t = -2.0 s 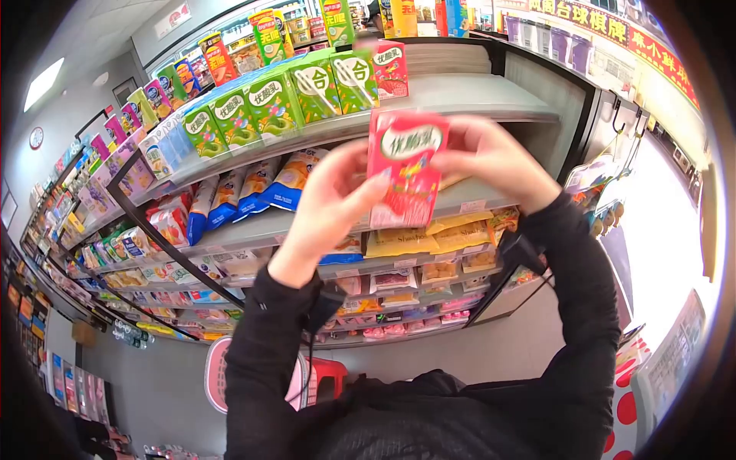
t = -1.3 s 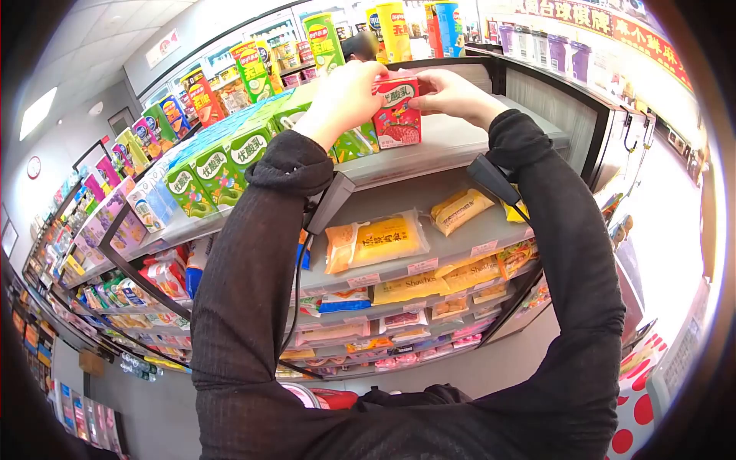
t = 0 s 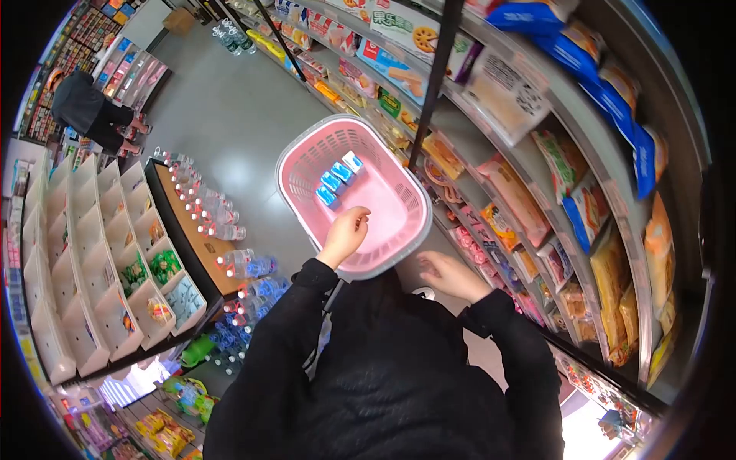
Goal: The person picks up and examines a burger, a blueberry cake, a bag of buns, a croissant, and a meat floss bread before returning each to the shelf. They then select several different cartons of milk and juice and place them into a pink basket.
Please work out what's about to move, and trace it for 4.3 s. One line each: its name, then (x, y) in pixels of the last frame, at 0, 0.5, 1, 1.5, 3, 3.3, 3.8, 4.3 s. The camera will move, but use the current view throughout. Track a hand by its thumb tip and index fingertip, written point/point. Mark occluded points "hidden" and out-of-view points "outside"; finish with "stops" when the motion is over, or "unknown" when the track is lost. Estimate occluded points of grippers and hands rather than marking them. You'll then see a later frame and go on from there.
white breakfast milk carton: (353, 162) (337, 146) (348, 161) (423, 166) hidden hidden hidden hidden
left hand: (364, 221)/(368, 214) (338, 191)/(335, 183) (339, 195)/(337, 185) (410, 220)/(404, 163) unknown
right hand: (425, 275)/(422, 260) (350, 158)/(347, 151) (365, 180)/(360, 164) (458, 206)/(449, 137) unknown

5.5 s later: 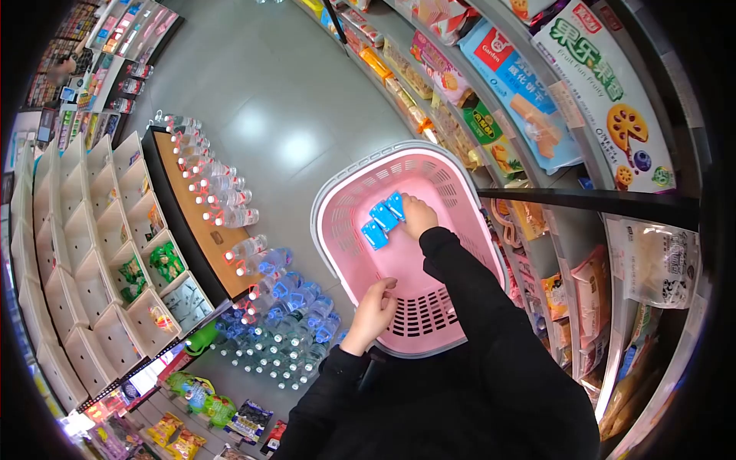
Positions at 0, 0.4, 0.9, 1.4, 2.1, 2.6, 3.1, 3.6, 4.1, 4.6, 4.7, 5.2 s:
blue yogurt drink carton: (397, 207) (427, 240) (521, 446) hidden hidden hidden hidden hidden hidden hidden hidden hidden
blue yogurt drink carton: (384, 217) (384, 217) (384, 217) (384, 217) (384, 217) (384, 217) (384, 217) (384, 217) (384, 217) (382, 214) (385, 214) (430, 255)
left hand: (392, 299)/(392, 282) (390, 283)/(387, 262) (494, 451)/(515, 420) unknown
right hand: (404, 222)/(406, 196) (438, 248)/(443, 231) outside/(554, 432) unknown

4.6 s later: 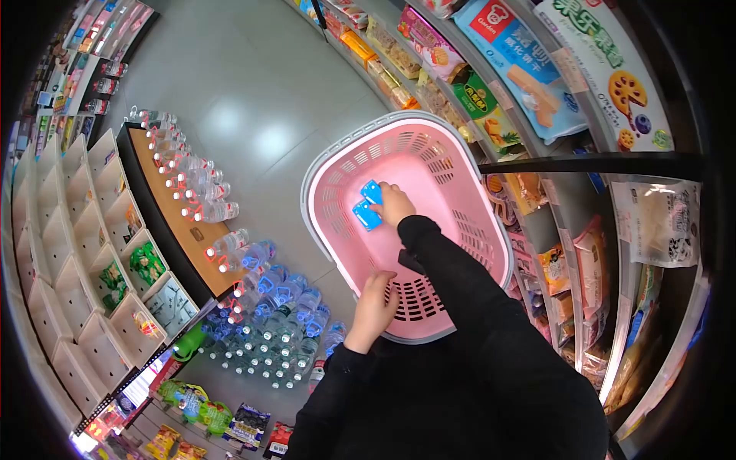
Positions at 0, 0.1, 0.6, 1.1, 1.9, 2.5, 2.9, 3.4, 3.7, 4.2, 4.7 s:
blue yogurt drink carton: (374, 193) (377, 193) (437, 232) (604, 458) hidden hidden hidden hidden hidden hidden hidden
left hand: (393, 291)/(393, 275) (392, 290)/(392, 274) (390, 287)/(385, 268) outside/(605, 438) unknown
right hand: (372, 208)/(382, 188) (377, 204)/(387, 187) (458, 239)/(453, 219) unknown

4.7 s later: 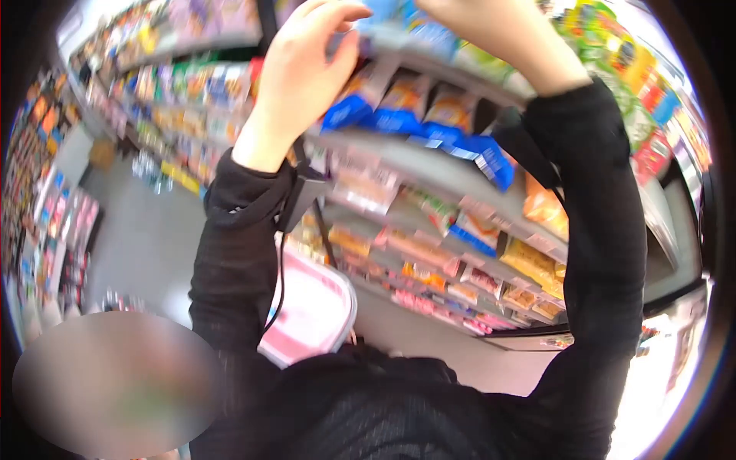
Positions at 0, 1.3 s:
left hand: (360, 38)/(376, 12) (259, 321)/(251, 310)
right hand: outside (275, 300)/(278, 294)

